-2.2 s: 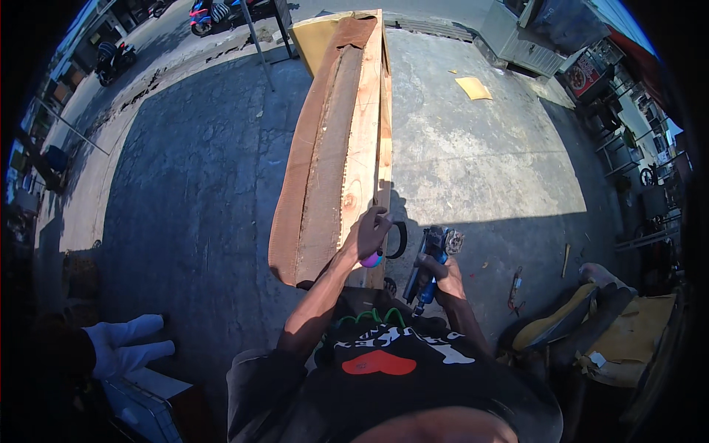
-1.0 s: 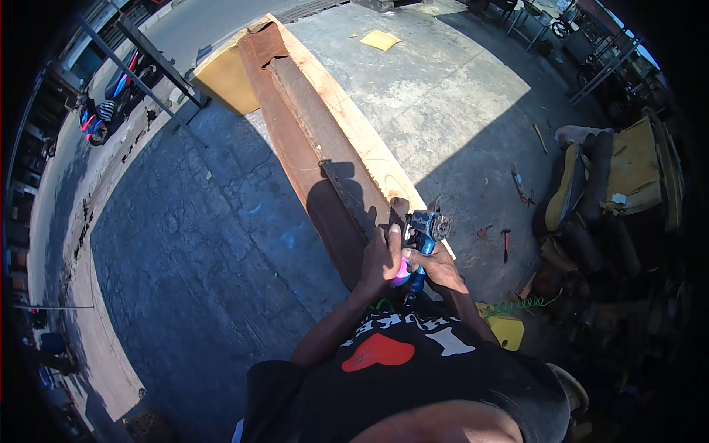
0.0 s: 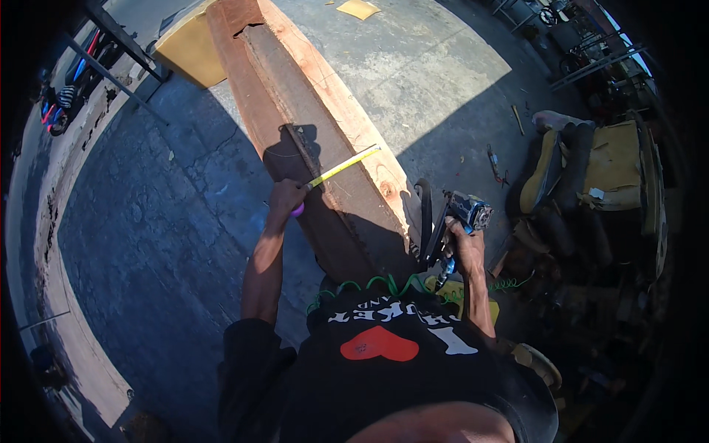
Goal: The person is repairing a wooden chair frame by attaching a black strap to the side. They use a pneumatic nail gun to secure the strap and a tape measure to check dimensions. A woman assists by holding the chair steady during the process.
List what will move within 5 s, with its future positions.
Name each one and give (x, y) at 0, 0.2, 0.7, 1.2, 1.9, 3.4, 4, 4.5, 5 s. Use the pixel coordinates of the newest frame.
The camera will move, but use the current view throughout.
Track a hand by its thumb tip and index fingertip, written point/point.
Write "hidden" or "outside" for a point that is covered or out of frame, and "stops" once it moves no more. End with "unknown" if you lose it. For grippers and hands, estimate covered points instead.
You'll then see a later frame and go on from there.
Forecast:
blue pneumatic nail gun: (460, 225) (444, 195) (385, 164) (386, 157) (417, 189) (422, 207) (345, 105) (339, 105) (333, 87)
pink and blue tape measure: (296, 207) (304, 206) (313, 206) (318, 208) (338, 227) (275, 152) (276, 155) (281, 154) (266, 130)
left hand: (311, 187)/(303, 189) (318, 182)/(311, 184) (324, 182)/(315, 183) (328, 184)/(318, 185) (349, 201)/(342, 203) (287, 129)/(281, 140) (289, 129)/(283, 137) (292, 130)/(286, 135) (274, 107)/(272, 118)
right hand: (448, 220)/(449, 228) (436, 199)/(437, 202) (392, 173)/(398, 169) (396, 164)/(395, 164) (413, 196)/(415, 192) (413, 220)/(409, 218) (341, 110)/(349, 114) (334, 113)/(347, 117) (326, 95)/(338, 101)

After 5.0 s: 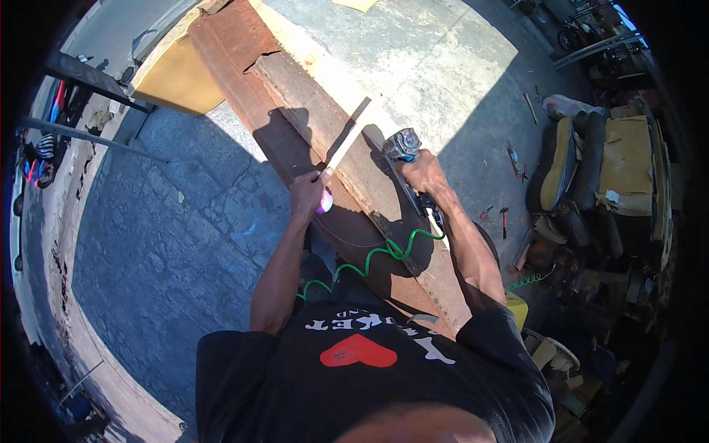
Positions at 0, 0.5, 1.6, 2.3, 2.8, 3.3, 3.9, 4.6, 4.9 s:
blue pneumatic nail gun: (403, 152) (363, 121) (465, 359) (517, 357) (560, 326) (572, 252) (538, 113) outside outside
pink and blue tape measure: (323, 202) (266, 205) (448, 296) (466, 305) (490, 328) (502, 287) (479, 226) (470, 228) (409, 154)
long black strap: hidden hidden (533, 345) (565, 345) (586, 328) (589, 264) (538, 204) (506, 231) (461, 128)
left hand: (328, 172)/(326, 184) (267, 177)/(269, 190) (474, 293)/(473, 277) (482, 286)/(481, 287) (502, 304)/(497, 302) (505, 269)/(501, 263) (465, 218)/(454, 237) (471, 241)/(465, 259) (411, 172)/(400, 176)
right hand: (399, 166)/(408, 167) (360, 136)/(372, 140) (447, 356)/(449, 349) (499, 356)/(497, 356) (551, 324)/(550, 319) (562, 251)/(560, 250) (530, 117)/(526, 116) (394, 0)/(388, 1) outside

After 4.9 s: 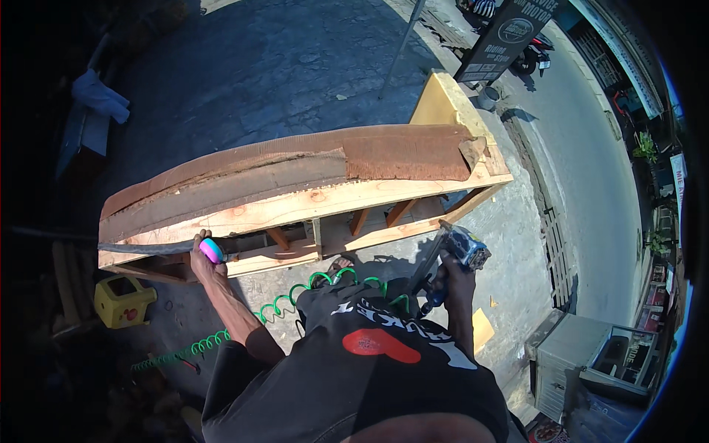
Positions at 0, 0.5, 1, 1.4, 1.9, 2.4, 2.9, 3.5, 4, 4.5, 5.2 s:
blue pneumatic nail gun: (454, 257) (503, 175) (495, 139) (447, 161) (451, 154) stops
pink and blue tape measure: (212, 251) (344, 225) (443, 181) (449, 202) (437, 188) (430, 174) (420, 174) (400, 170) (447, 168) hidden hidden
long black strap: (155, 248) (335, 209) (401, 122) (401, 122) (401, 122) (226, 192) (292, 161) (353, 154) (363, 147) (358, 154) (349, 160)
left hand: (192, 237)/(198, 232) (324, 212)/(324, 208) (427, 169)/(429, 168) (432, 197)/(432, 195) (419, 190)/(418, 189) (422, 170)/(420, 170) (413, 169)/(412, 170) (386, 173)/(371, 189) (434, 158)/(428, 164) (378, 198)/(355, 193) (332, 200)/(306, 188)
right hand: (442, 255)/(444, 254) (496, 178)/(490, 176) (488, 150)/(487, 152) (456, 185)/(440, 159) (458, 167)/(444, 157) (242, 161)/(234, 150) (289, 171)/(287, 163) (339, 172)/(342, 174) (375, 176)/(356, 173) (377, 185)/(356, 182) (382, 174)/(362, 173)

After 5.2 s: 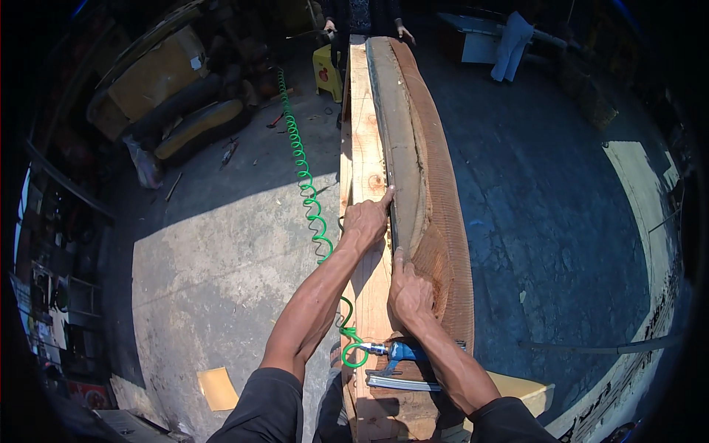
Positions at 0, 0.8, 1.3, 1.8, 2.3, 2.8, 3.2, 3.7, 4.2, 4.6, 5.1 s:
pink and blue tape measure: hidden hidden hidden (340, 366) (362, 294) (277, 314) (91, 164) (114, 102) (167, 96) (328, 59) (374, 279)
long black strap: (387, 161) (388, 168) (389, 155) (389, 173) (367, 166) (382, 159) (378, 153) (384, 153) (377, 156) (382, 166) (377, 151)
left hand: (376, 215)/(391, 187) (382, 244)/(395, 214) (390, 255)/(397, 225) (338, 336)/(339, 322) (371, 252)/(337, 233) (308, 299)/(302, 303) (101, 130)/(99, 127) (115, 77)/(114, 80) (185, 61)/(179, 61) (344, 41)/(334, 43) (377, 243)/(379, 254)
right hand: (402, 278)/(404, 251) (398, 276)/(403, 250) (397, 276)/(405, 250) (389, 278)/(393, 262) (367, 273)/(363, 285) (392, 271)/(385, 272) (389, 270)/(383, 270) (387, 273)/(380, 272) (380, 281)/(375, 278) (382, 284)/(377, 282) (383, 287)/(381, 280)

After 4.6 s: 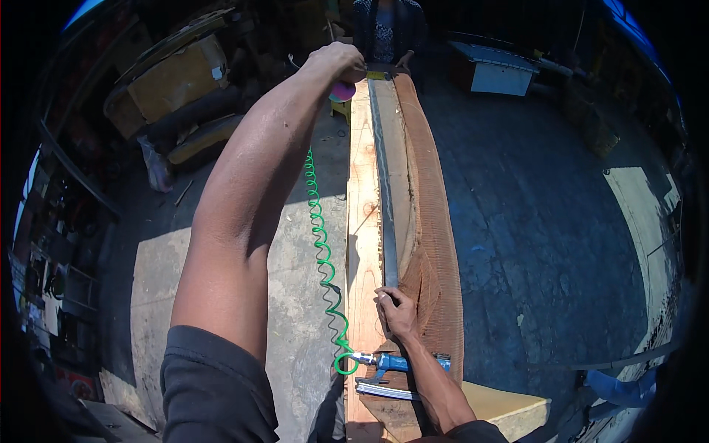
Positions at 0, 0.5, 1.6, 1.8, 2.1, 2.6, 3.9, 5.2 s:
pink and blue tape measure: (341, 90) (372, 292) (371, 290) (372, 287) (373, 136) (362, 307) (362, 304) (141, 155)
long black strap: (384, 188) (380, 175) (379, 175) (378, 174) (382, 197) (377, 180) stops
left hand: (356, 74)/(347, 75) (377, 258)/(377, 269) (371, 257)/(375, 267) (368, 253)/(371, 263) (359, 108)/(365, 125) (373, 276)/(368, 282) (360, 278)/(360, 287) (137, 142)/(141, 146)

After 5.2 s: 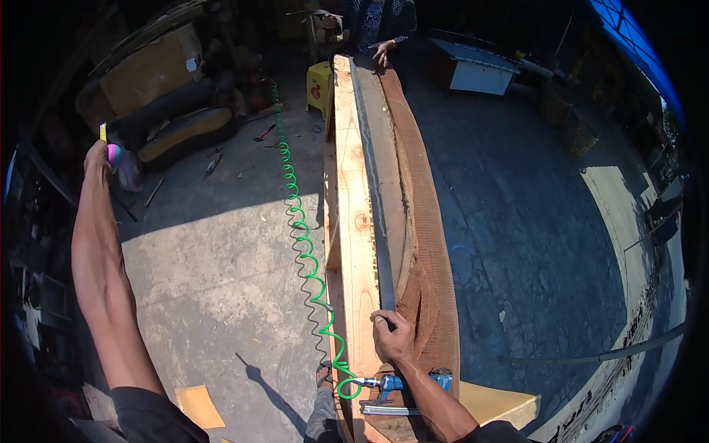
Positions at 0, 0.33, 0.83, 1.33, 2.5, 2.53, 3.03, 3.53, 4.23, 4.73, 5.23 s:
pink and blue tape measure: (112, 156) (180, 217) (289, 353) (311, 336) (318, 327) (319, 327) (316, 331) (319, 334) hidden hidden hidden
long black strap: (373, 188) (372, 185) (377, 208) (377, 220) (376, 257) (377, 258) (378, 263) (378, 264) (376, 260) (375, 257) (374, 267)
left hand: (107, 142)/(112, 146) (170, 195)/(177, 200) (305, 328)/(302, 338) (330, 312)/(322, 315) (337, 313)/(322, 319) (336, 314)/(321, 320) (337, 318)/(320, 325) (338, 321)/(327, 325) (367, 342)/(383, 324) (374, 356)/(385, 327) (373, 354)/(384, 326)
right hand: (381, 319)/(376, 317) (379, 314)/(375, 311) (391, 319)/(388, 315) (382, 320)/(377, 326) (387, 340)/(386, 324) (387, 341)/(386, 325) (385, 348)/(386, 325) (388, 351)/(387, 330) (386, 354)/(386, 332) (392, 350)/(391, 349) (396, 436)/(388, 433)

